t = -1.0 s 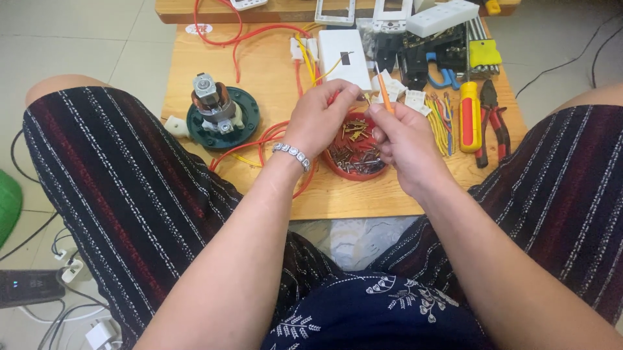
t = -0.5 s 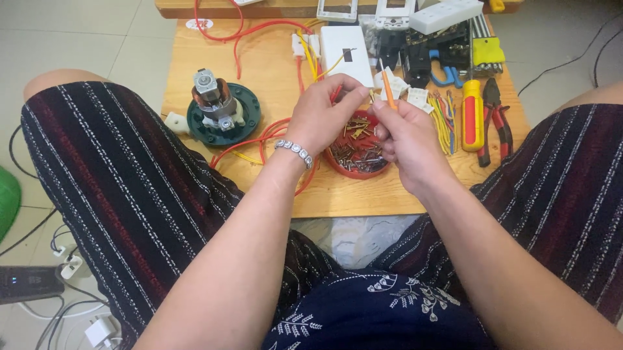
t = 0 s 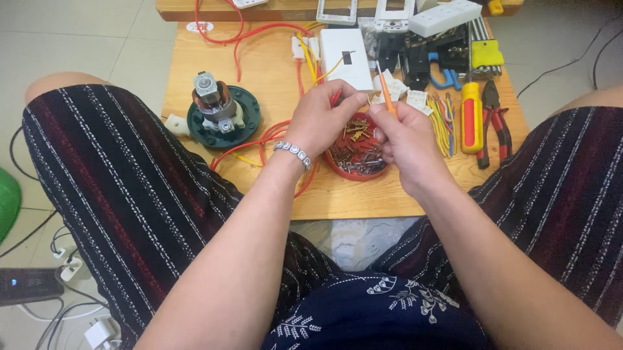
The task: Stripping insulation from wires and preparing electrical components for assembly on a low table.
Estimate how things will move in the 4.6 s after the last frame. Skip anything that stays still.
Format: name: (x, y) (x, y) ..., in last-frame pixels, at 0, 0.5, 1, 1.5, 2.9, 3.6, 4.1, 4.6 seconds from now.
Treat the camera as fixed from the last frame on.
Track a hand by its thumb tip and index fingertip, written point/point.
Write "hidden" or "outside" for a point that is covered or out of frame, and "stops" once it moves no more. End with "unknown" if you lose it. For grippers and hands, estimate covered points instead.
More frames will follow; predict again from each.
small orange screwdriver: (386, 91) (382, 100) (391, 93) (361, 107) (367, 109) (369, 109) stops
long red wire: (273, 132) (270, 134) (269, 136) (257, 143) (247, 145) stops
small metal connector pin: (369, 100) (358, 89) (347, 79) (337, 69) (347, 80) (350, 80) stops
left hand: (361, 99)/(360, 104) (360, 104)/(361, 104) (350, 97)/(350, 95) (336, 83)/(338, 86) (343, 92)/(342, 90) (348, 94)/(345, 92) stops
right hand: (376, 108)/(372, 114) (369, 114)/(368, 121) (378, 106)/(377, 100) (363, 123)/(363, 118) (377, 125)/(375, 124) (387, 117)/(373, 127) (377, 127)/(371, 127) (380, 126)/(372, 130)

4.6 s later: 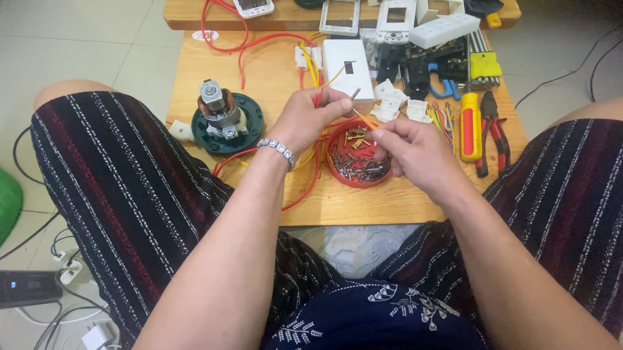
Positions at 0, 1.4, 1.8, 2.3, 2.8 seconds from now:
small orange screwdriver: (369, 123) (384, 112) (384, 111) (385, 111) (380, 114)
long red wire: (251, 151) (268, 147) (267, 146) (296, 137) (305, 136)
left hand: (350, 106)/(349, 105) (349, 138)/(350, 135) (346, 142)/(350, 139) (294, 112)/(289, 121) (288, 105)/(286, 82)
right hand: (381, 135)/(373, 139) (392, 127)/(387, 131) (393, 128)/(388, 130) (392, 125)/(390, 127) (387, 128)/(384, 135)

